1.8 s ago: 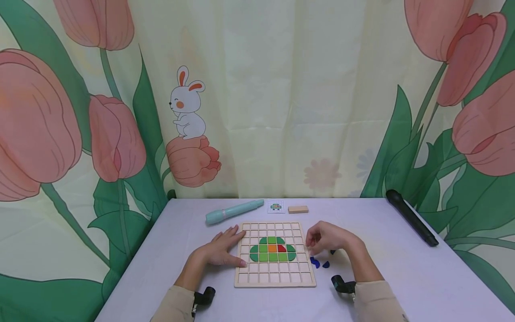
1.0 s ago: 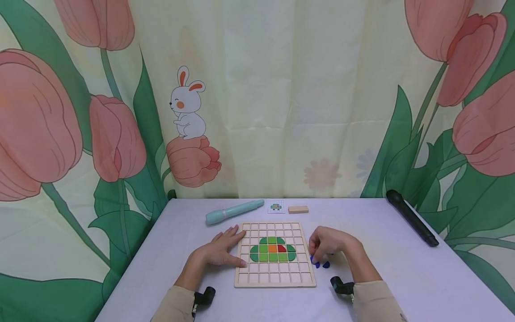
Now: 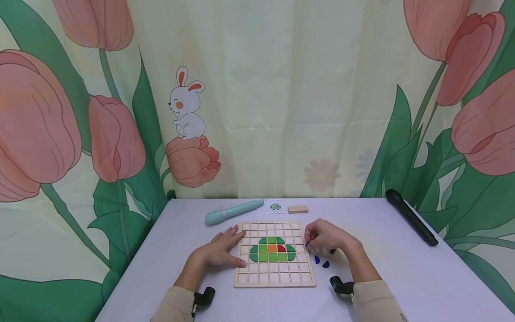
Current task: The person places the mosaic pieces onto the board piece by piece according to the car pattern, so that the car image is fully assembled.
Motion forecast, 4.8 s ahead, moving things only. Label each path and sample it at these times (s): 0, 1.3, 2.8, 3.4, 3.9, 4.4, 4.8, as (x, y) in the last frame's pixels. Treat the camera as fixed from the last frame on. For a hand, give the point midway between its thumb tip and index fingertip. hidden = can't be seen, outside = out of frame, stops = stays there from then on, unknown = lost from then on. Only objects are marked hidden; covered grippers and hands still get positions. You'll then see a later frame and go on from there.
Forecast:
blue semicircle mosaic piece: (307, 244) (274, 244) (263, 268) stops
right hand: (310, 247) (276, 242) (264, 267) (264, 269) (263, 269) (271, 248) (285, 238)

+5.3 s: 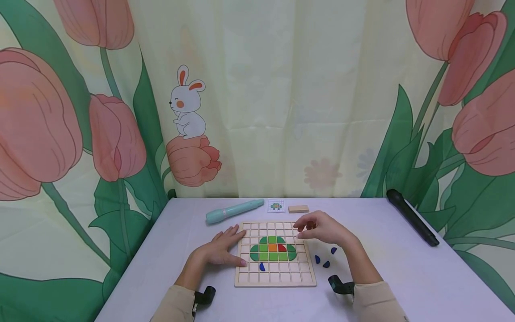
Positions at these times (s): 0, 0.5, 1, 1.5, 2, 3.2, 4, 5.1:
blue semicircle mosaic piece: (317, 259) (317, 259) (317, 259) (317, 260) (317, 258) (311, 249) (293, 235) (274, 245)
right hand: (299, 234) (312, 245) (318, 256) (319, 259) (319, 261) (315, 249) (294, 234) (275, 244)

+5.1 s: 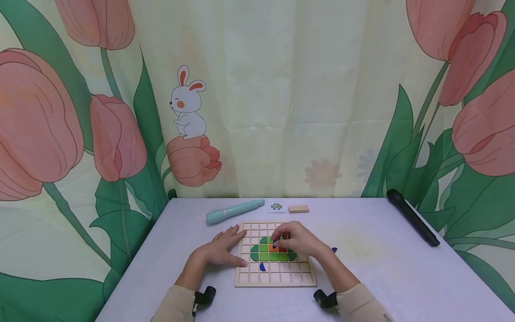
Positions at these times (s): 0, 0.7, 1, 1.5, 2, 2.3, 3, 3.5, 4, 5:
blue semicircle mosaic piece: (274, 245) (267, 256) (266, 260) (267, 266) stops
right hand: (276, 244) (267, 257) (267, 261) (267, 265) (266, 267) (266, 268) (266, 268) (275, 251) (295, 238) (327, 245)

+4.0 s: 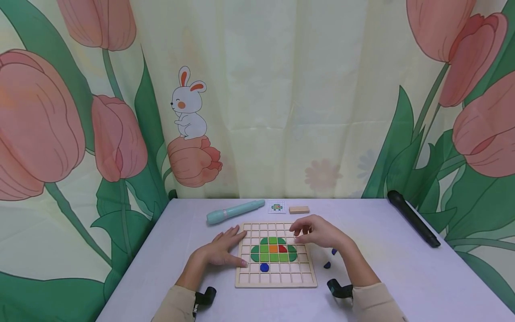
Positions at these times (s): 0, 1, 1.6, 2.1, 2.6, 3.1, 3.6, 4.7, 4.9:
blue semicircle mosaic piece: (334, 251) (334, 251) (333, 251) (331, 250) (324, 247) (324, 247) (318, 244) (293, 233) (289, 237)
right hand: (295, 239) (327, 246) (337, 254) (335, 253) (327, 251) (326, 251) (320, 248) (295, 233) (292, 236)

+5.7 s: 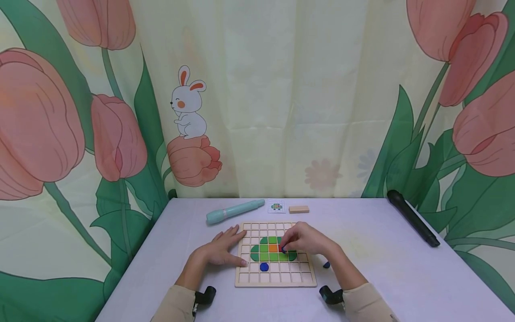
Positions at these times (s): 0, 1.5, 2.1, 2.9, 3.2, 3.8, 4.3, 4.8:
blue semicircle mosaic piece: (283, 250) (283, 267) stops
right hand: (285, 250) (282, 267) (283, 268) (284, 268) (286, 263) (311, 254) (327, 265) (325, 262)

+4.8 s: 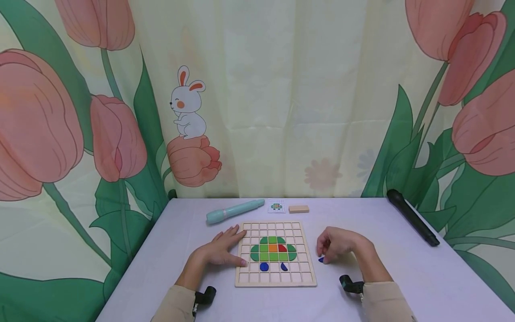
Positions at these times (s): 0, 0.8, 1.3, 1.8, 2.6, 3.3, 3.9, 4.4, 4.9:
blue semicircle mosaic piece: (321, 259) (316, 253) (315, 252) (309, 241) (296, 237) (289, 244) (286, 257) (287, 264) (286, 265)
right hand: (325, 261) (319, 256) (318, 255) (311, 246) (299, 239) (292, 244) (288, 256) (289, 262) (286, 264)

